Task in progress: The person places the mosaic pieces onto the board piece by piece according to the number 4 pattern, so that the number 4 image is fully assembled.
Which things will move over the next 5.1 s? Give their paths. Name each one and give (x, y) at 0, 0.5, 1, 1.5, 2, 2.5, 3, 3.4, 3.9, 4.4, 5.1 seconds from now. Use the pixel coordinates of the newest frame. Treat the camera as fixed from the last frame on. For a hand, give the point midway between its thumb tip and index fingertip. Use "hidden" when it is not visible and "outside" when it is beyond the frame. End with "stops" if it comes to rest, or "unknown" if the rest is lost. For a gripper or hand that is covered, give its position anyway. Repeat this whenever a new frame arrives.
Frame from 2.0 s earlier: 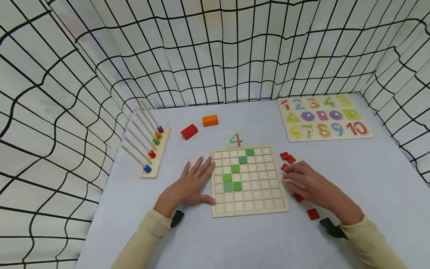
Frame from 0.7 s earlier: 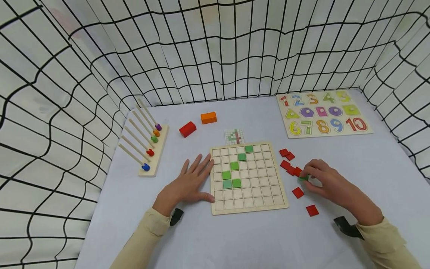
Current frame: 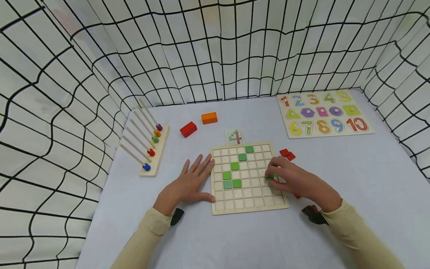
green square mosaic tile: (271, 177) (248, 183) stops
red square mosaic tile: (298, 172) (298, 172) (298, 172) (298, 172) (298, 172) (298, 172) (299, 171) (291, 166) (276, 161) (256, 156) (251, 157)
right hand: (261, 181) (240, 186) (239, 188) (246, 185) (267, 183) (285, 178) (288, 177) (280, 174) (267, 167) (247, 160) (242, 160)

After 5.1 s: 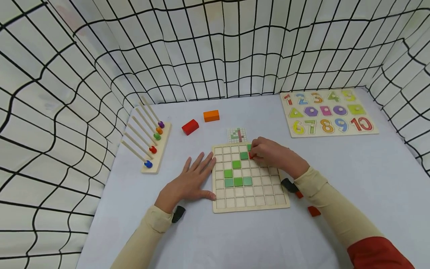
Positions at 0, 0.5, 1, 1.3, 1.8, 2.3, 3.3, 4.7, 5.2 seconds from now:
red square mosaic tile: (286, 152) (286, 152) (286, 152) (286, 152) (290, 150) (274, 152) (256, 163) stops
right hand: (244, 159) (247, 159) (259, 156) (269, 157) (276, 156) (262, 158) (243, 168) (251, 164) (268, 164)

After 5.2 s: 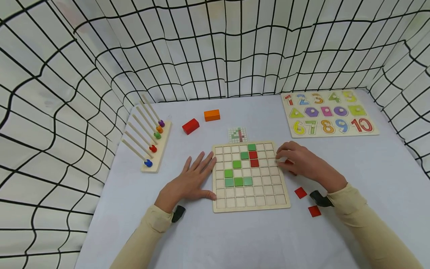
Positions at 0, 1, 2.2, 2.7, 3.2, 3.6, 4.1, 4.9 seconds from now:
red square mosaic tile: hidden (294, 158) (265, 167) (256, 172) stops
right hand: (269, 164) (285, 162) (257, 172) (248, 175) (250, 175) (251, 176) (270, 172) (280, 170)

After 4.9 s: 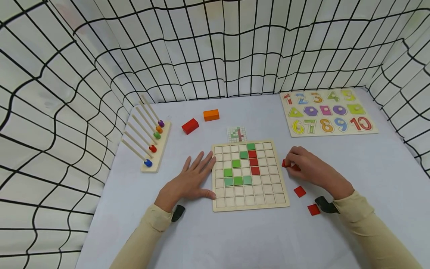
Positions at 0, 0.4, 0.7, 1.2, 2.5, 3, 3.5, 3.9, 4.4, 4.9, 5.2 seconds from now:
red square mosaic tile: (286, 163) (281, 168) (273, 172) (257, 179) stops
red square mosaic tile: (295, 168) (295, 168) (295, 168) (295, 168) (295, 168) (295, 168) (295, 168) (291, 170) (284, 176) (271, 183) (260, 190)
right hand: (279, 169) (273, 172) (264, 177) (250, 182) (263, 180) (279, 176) (286, 174) (284, 175) (275, 180) (262, 187) (252, 192)

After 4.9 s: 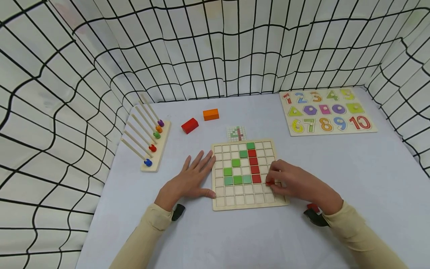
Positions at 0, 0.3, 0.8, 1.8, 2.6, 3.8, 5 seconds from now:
red square mosaic tile: (270, 182) (259, 189) stops
red square mosaic tile: (299, 191) (299, 191) (299, 191) (299, 191) (293, 190) (260, 198) (260, 197)
right hand: (261, 186) (252, 191) (251, 191) (284, 194) (282, 194) (253, 201) (263, 198)

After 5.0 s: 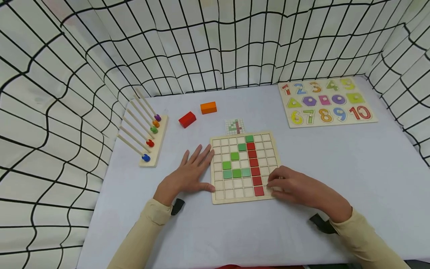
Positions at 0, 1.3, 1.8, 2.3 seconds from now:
red square mosaic tile: hidden (309, 195) (301, 178) (283, 170)
right hand: (262, 192) (301, 200) (292, 183) (275, 174)

